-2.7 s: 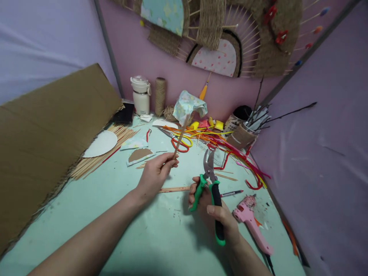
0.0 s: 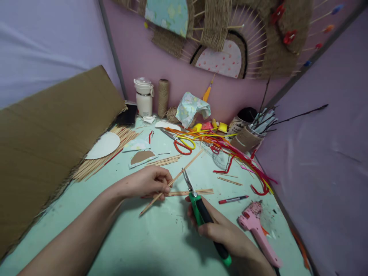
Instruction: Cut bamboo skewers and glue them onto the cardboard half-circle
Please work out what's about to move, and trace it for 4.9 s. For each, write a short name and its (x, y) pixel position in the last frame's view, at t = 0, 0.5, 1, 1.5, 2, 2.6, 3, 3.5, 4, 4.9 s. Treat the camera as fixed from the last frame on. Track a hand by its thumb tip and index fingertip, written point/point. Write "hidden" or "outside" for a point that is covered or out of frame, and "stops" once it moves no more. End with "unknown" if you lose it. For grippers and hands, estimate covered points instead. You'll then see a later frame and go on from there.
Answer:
green and black pruning shears: (198, 206) (196, 207) (197, 205) (196, 205) (196, 205) (196, 205) (196, 206) (196, 206) (197, 207) (208, 196)
left hand: (173, 191)/(169, 190) (169, 194)/(166, 192) (170, 193)/(169, 192) (169, 192)/(169, 192) (168, 191)/(168, 192) (168, 192)/(168, 192) (168, 193)/(168, 192) (168, 193)/(167, 192) (168, 192)/(168, 194) (166, 181)/(166, 184)
right hand: (201, 232)/(191, 212) (201, 233)/(192, 216) (201, 231)/(194, 215) (200, 231)/(192, 214) (201, 233)/(187, 212) (200, 231)/(187, 210) (201, 232)/(187, 211) (201, 230)/(187, 211) (200, 231)/(193, 215) (203, 210)/(199, 196)

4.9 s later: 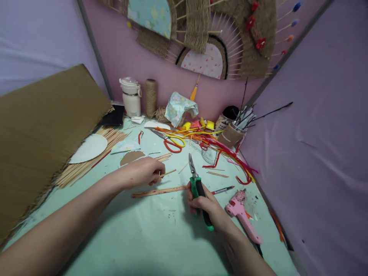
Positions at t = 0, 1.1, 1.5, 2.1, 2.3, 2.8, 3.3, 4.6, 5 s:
green and black pruning shears: (197, 189) (198, 186) (197, 186) (215, 179) (214, 179) (214, 179) (209, 182) (202, 185) (201, 184)
small bunch of bamboo skewers: (159, 176) (160, 161) (157, 161) (153, 162) (153, 162) (153, 162) hidden hidden hidden
small bunch of bamboo skewers: (167, 190) (167, 190) (167, 190) (167, 190) (177, 184) (173, 174) (159, 145) (174, 147) (173, 146)
left hand: (157, 179)/(158, 182) (155, 166)/(155, 170) (152, 164)/(153, 168) (168, 180)/(169, 183) (173, 183)/(170, 189) (165, 177)/(166, 181) (165, 153)/(167, 158) (172, 160)/(178, 166) (171, 159)/(176, 160)
right hand: (192, 202)/(189, 190) (194, 200)/(188, 183) (194, 201)/(188, 184) (216, 191)/(207, 172) (214, 193)/(203, 174) (215, 194)/(204, 175) (209, 197)/(198, 177) (203, 202)/(190, 180) (202, 202)/(191, 180)

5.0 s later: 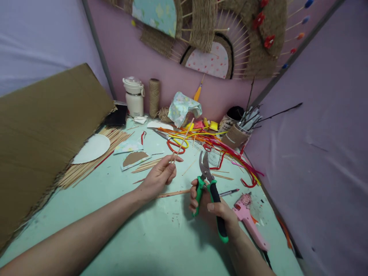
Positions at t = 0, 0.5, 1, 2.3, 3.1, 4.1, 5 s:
green and black pruning shears: (207, 188) (206, 188) (207, 188) (206, 188) (205, 188) (204, 192) (190, 214)
small bunch of bamboo skewers: (179, 149) (173, 153) (182, 156) (180, 157) (178, 154) (173, 165) (160, 197)
left hand: (176, 161)/(180, 162) (177, 164)/(178, 169) (182, 170)/(184, 175) (180, 172)/(179, 179) (178, 170)/(178, 174) (175, 178)/(174, 180) (164, 210)/(170, 205)
right hand: (209, 207)/(196, 183) (208, 208)/(194, 184) (208, 208)/(195, 183) (206, 207)/(194, 183) (206, 207)/(194, 183) (204, 213)/(191, 187) (197, 242)/(185, 223)

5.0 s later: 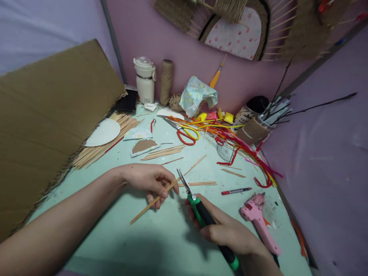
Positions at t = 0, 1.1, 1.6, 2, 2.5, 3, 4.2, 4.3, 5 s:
green and black pruning shears: (198, 209) (197, 211) (213, 191) (218, 186) (231, 187) (230, 190) (244, 189) (247, 189) (243, 186)
small bunch of bamboo skewers: (169, 189) (161, 197) (153, 196) (166, 158) (165, 161) stops
bamboo skewer: hidden hidden hidden hidden (175, 184) (175, 184) (175, 184) (175, 184) (188, 182)
left hand: (171, 200)/(178, 196) (170, 202)/(182, 196) (169, 196)/(177, 193) (172, 159)/(172, 163) (204, 209)/(201, 189) unknown
right hand: (205, 237)/(193, 216) (201, 236)/(190, 218) (207, 206)/(204, 197) (212, 201)/(205, 180) (221, 200)/(214, 178) (212, 208)/(215, 173) (224, 199)/(228, 173) (226, 201)/(230, 174) (225, 197)/(226, 171)

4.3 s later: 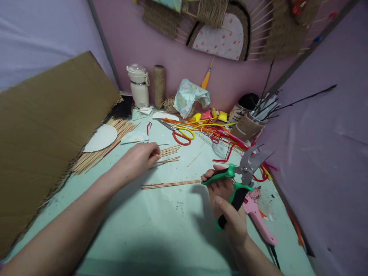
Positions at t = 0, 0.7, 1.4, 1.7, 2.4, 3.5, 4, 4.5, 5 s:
green and black pruning shears: (236, 182) (233, 179) (195, 192) (193, 192) (193, 192) (213, 178) (214, 178) (209, 181) (204, 185)
bamboo skewer: (174, 182) (184, 180) (171, 153) (172, 154) (177, 166) (159, 170) (164, 153) hidden hidden
bamboo skewer: hidden hidden (174, 182) (174, 182) (174, 182) (174, 182) (174, 182) (184, 180) (175, 158)
left hand: (158, 154)/(158, 157) (183, 179)/(182, 184) (170, 154)/(172, 155) (172, 155)/(177, 156) (179, 165)/(184, 166) (177, 164)/(183, 164) (167, 154)/(171, 151) (185, 179)/(183, 183) (172, 159)/(173, 162)
right hand: (217, 194)/(221, 169) (216, 191)/(218, 166) (193, 213)/(185, 193) (194, 214)/(185, 202) (193, 212)/(187, 203) (202, 189)/(201, 185) (205, 188)/(202, 179) unknown

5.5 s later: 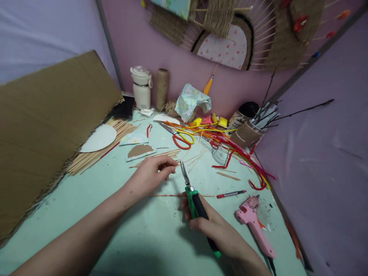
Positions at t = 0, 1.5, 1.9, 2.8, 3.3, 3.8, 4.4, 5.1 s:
green and black pruning shears: (193, 199) (192, 200) (192, 200) (194, 202) (215, 184) (214, 186) (221, 186) (229, 186)
bamboo skewer: (173, 166) (169, 175) (168, 176) (172, 177) (154, 176) (158, 165) hidden hidden
short bamboo skewer offcut: hidden hidden hidden hidden (179, 162) (179, 162) (201, 160) (201, 163)
left hand: (175, 167)/(178, 168) (176, 173)/(183, 175) (177, 173)/(183, 175) (178, 174)/(185, 177) (175, 171)/(179, 174) (175, 167)/(175, 167) (203, 182)/(204, 180) (174, 177)/(174, 184)
right hand: (193, 225)/(186, 208) (191, 223)/(185, 211) (191, 224)/(186, 210) (191, 222)/(189, 213) (204, 194)/(203, 187) (204, 197)/(202, 185) unknown

